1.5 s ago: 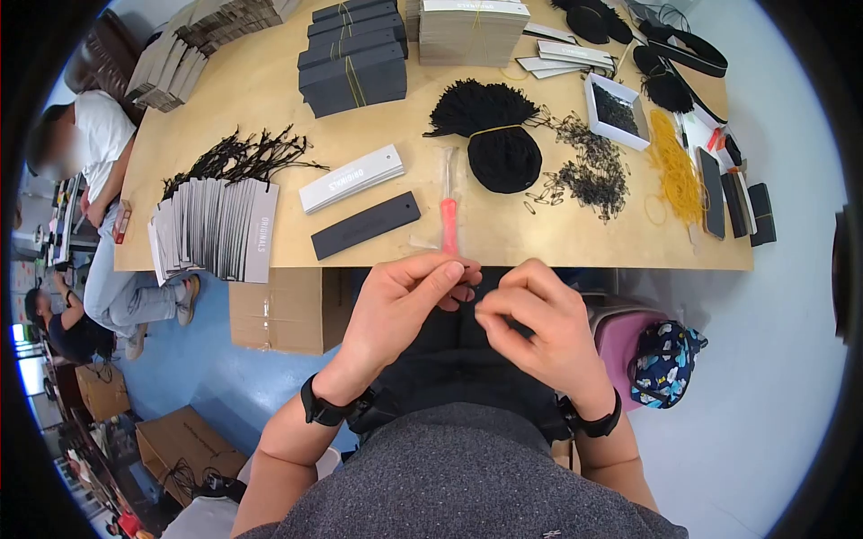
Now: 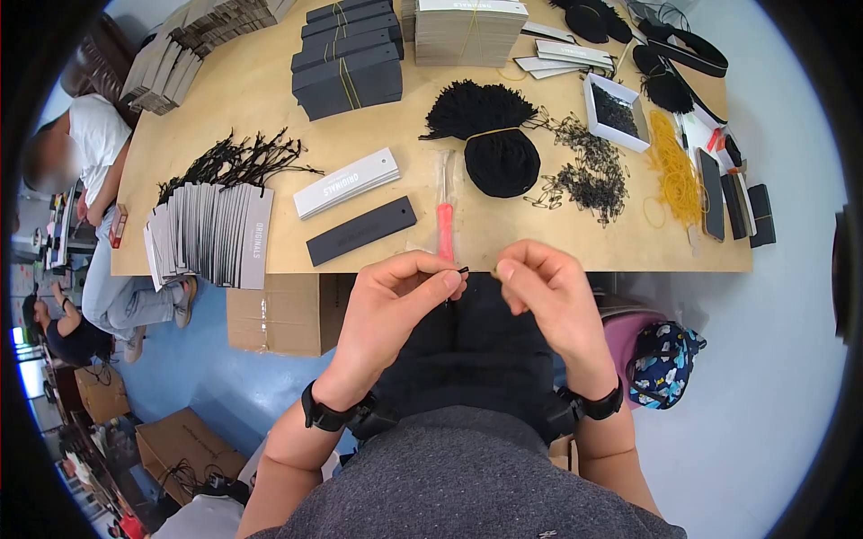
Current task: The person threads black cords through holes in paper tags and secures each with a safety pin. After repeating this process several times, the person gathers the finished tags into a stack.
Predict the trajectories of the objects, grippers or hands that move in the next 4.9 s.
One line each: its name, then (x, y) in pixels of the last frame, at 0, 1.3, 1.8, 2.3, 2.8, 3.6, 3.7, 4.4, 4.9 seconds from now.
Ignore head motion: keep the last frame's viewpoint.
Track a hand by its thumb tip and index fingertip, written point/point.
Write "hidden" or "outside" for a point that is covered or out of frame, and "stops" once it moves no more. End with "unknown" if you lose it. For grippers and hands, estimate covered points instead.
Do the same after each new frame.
white paper tag: (345, 181) (345, 181) (345, 181) (345, 181) (345, 181) (345, 181) (345, 181) (356, 174) (367, 219)
black cord: (457, 276) (452, 288) (463, 302) (460, 309) (460, 292) (472, 290) (473, 290) (470, 290) (470, 298)
small black safety pin: (498, 271) (459, 285) hidden hidden hidden hidden hidden hidden hidden
left hand: (453, 278)/(460, 273) (436, 298)/(451, 287) (456, 306)/(460, 293) (451, 305)/(457, 306) (447, 297)/(449, 292) (434, 300)/(444, 288) (419, 296)/(427, 283) (370, 183)/(362, 150) (375, 229)/(368, 197)
right hand: (499, 262)/(497, 271) (478, 289)/(487, 288) (462, 315)/(473, 294) (474, 321)/(472, 299) (476, 302)/(482, 286) (505, 295)/(515, 291) (523, 293)/(534, 285) (480, 301)/(485, 297) (489, 312)/(496, 306)

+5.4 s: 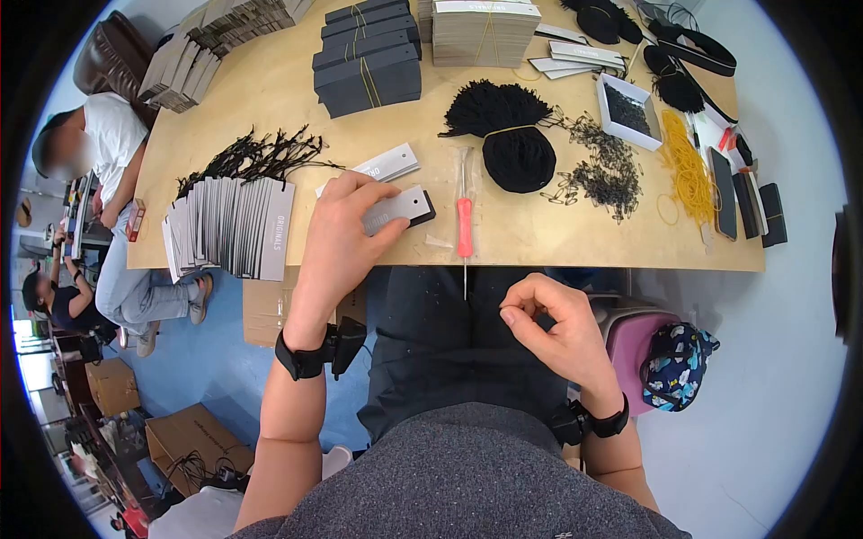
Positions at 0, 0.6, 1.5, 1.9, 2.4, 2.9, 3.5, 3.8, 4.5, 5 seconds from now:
white paper tag: (384, 210) (386, 215) (447, 304) (446, 302) (446, 287) (439, 328) (427, 324) (429, 326) (425, 328) (284, 178)
black cord: (485, 296) (488, 297) (479, 310) (477, 315) (488, 289) (471, 336) (477, 320) (466, 336) (515, 295) (302, 120)
left hand: (398, 223)/(392, 195) (395, 228)/(389, 192) (463, 319)/(467, 301) (461, 318)/(467, 304) (463, 298)/(468, 285) (451, 341)/(465, 327) (438, 335)/(450, 319) (441, 337)/(453, 319) (441, 325)/(454, 297) (280, 177)/(270, 119)
right hand: (506, 313)/(511, 309) (509, 313)/(516, 308) (498, 327)/(502, 321) (492, 330)/(494, 323) (508, 294)/(510, 292) (484, 342)/(479, 336) (501, 290)/(492, 311) (479, 337)/(482, 347) (568, 275)/(570, 282) (532, 306)/(495, 269)

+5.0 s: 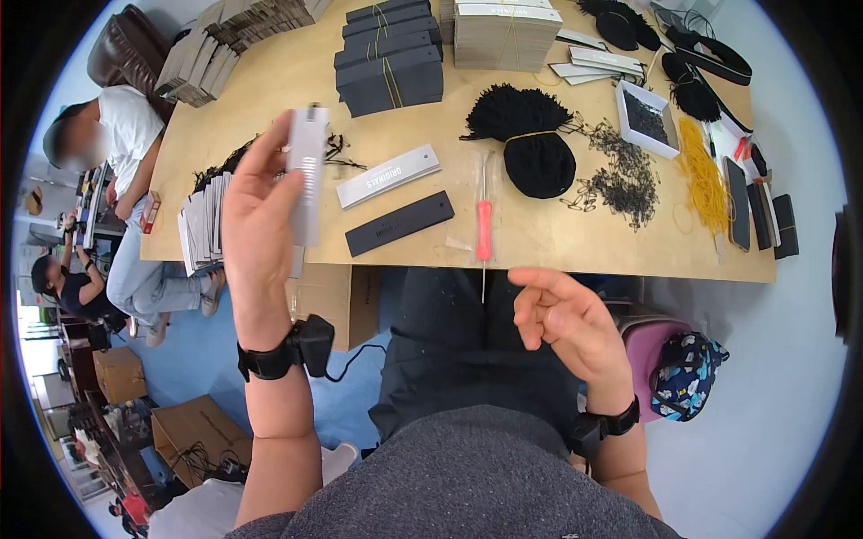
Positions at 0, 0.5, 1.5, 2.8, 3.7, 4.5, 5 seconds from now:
white paper tag: (306, 175) (303, 220) (299, 233) stops
black cord: (325, 119) (318, 157) hidden hidden hidden hidden hidden
black cord: hidden hidden (498, 260) (502, 277) (498, 275) (502, 278) (492, 277)
small black safety pin: hidden hidden hidden (576, 207) (510, 267) (504, 271) (496, 275)
left hand: (303, 175)/(293, 117) (290, 228)/(287, 178) (499, 235)/(520, 241) (496, 278)/(498, 275) (489, 272)/(495, 271) (494, 274)/(500, 272) (470, 274)/(482, 274)
right hand: (550, 311)/(514, 274) (541, 221)/(546, 209) (481, 353)/(492, 341) (586, 219)/(590, 212) (522, 258)/(530, 257) (520, 278)/(523, 267) (511, 293)/(518, 290)

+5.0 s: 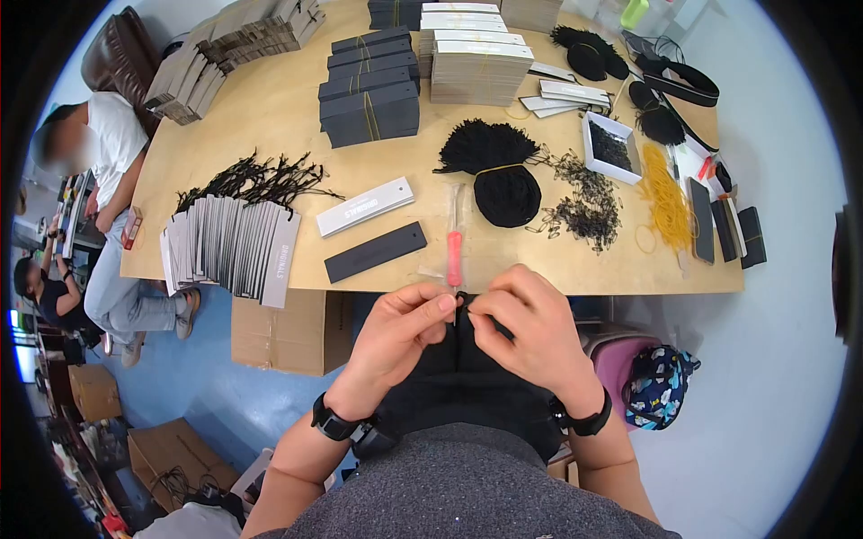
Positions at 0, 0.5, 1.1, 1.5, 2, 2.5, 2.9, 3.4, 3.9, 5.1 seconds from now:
white paper tag: (364, 205) (364, 205) (364, 205) (364, 205) (364, 205) (364, 205) (364, 205) (364, 205) (364, 205) (375, 223)
black cord: (462, 300) (473, 296) (472, 306) (466, 317) (465, 309) (464, 308) (470, 308) (479, 308) (474, 296) (493, 300)
left hand: (443, 299)/(454, 298) (464, 304)/(468, 289) (461, 306)/(469, 303) (457, 316)/(464, 315) (456, 313)/(457, 305) (458, 316)/(459, 310) (457, 315)/(468, 307) (457, 317)/(470, 307) (423, 304)/(423, 298) (379, 239)/(372, 207)
right hand: (480, 315)/(487, 312) (482, 311)/(491, 311) (487, 308)/(492, 293) (483, 328)/(479, 310) (481, 318)/(486, 303) (477, 310)/(482, 305) (484, 311)/(492, 304) (494, 311)/(503, 301) (528, 301)/(536, 296) (509, 314)/(507, 312)

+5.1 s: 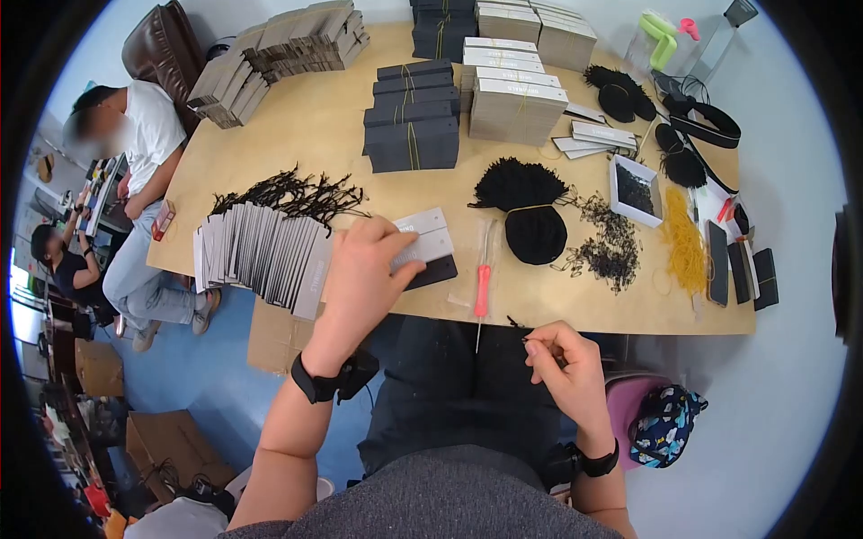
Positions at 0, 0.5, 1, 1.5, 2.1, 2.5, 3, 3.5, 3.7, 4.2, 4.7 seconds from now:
white paper tag: (411, 251) (412, 266) (445, 353) (450, 353) (450, 367) (447, 376) (439, 366) (442, 371) (437, 365) stops
black cord: (515, 331) (516, 338) (517, 340) (490, 359) (480, 372) (478, 379) (480, 369) (474, 369) (476, 368) (469, 380) (475, 367)
left hand: (414, 266)/(410, 236) (415, 278)/(413, 252) (448, 368)/(454, 336) (456, 358)/(463, 335) (457, 376)/(469, 363) (452, 384)/(467, 370) (447, 374)/(459, 356) (446, 380)/(460, 365) (445, 372)/(456, 357) stops
right hand: (529, 345)/(528, 344) (531, 354)/(530, 349) (534, 353)/(533, 349) (499, 366)/(500, 363) (488, 379)/(484, 381) (494, 367)/(489, 352) (504, 369)/(495, 383) (489, 351)/(480, 355) (507, 352)/(496, 385) (468, 387)/(470, 377) (499, 364)/(495, 350)

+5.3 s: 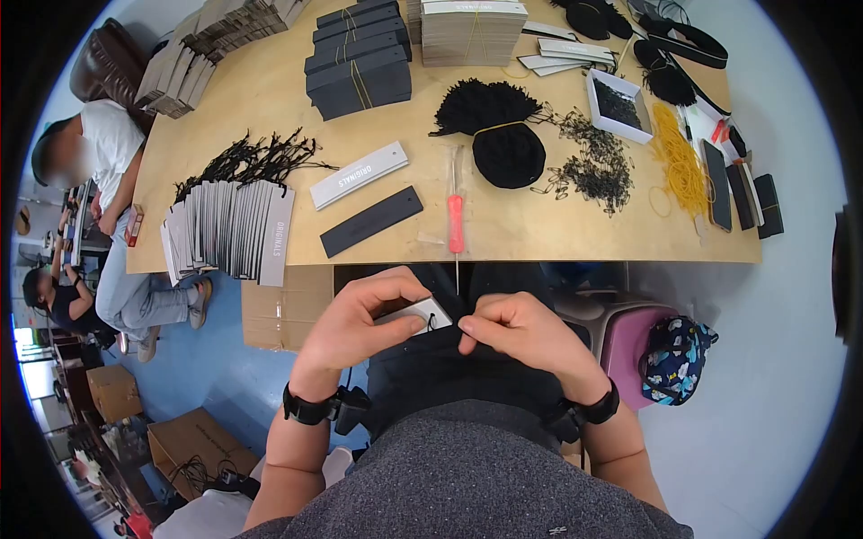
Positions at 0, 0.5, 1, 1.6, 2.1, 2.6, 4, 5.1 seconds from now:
white paper tag: (411, 317) (411, 323) (391, 314) (277, 228) (279, 241) stops
black cord: (445, 325) (462, 317) (470, 246) (289, 161) stops
black cord: hidden hidden hidden hidden (508, 176) (465, 250) (471, 300) (467, 258)
left hand: (421, 327)/(432, 307) (428, 324)/(438, 295) (390, 313)/(405, 263) (266, 234)/(264, 193) (385, 255)/(393, 216) (471, 208)/(498, 219) (469, 309)/(474, 301) (458, 266)/(467, 266)
right hand: (463, 333)/(463, 345) (469, 320)/(473, 317) (542, 261)/(516, 256) (510, 262)/(506, 246) (512, 185)/(517, 178) (473, 339)/(475, 333) (488, 299)/(483, 279) (508, 243)/(506, 238)

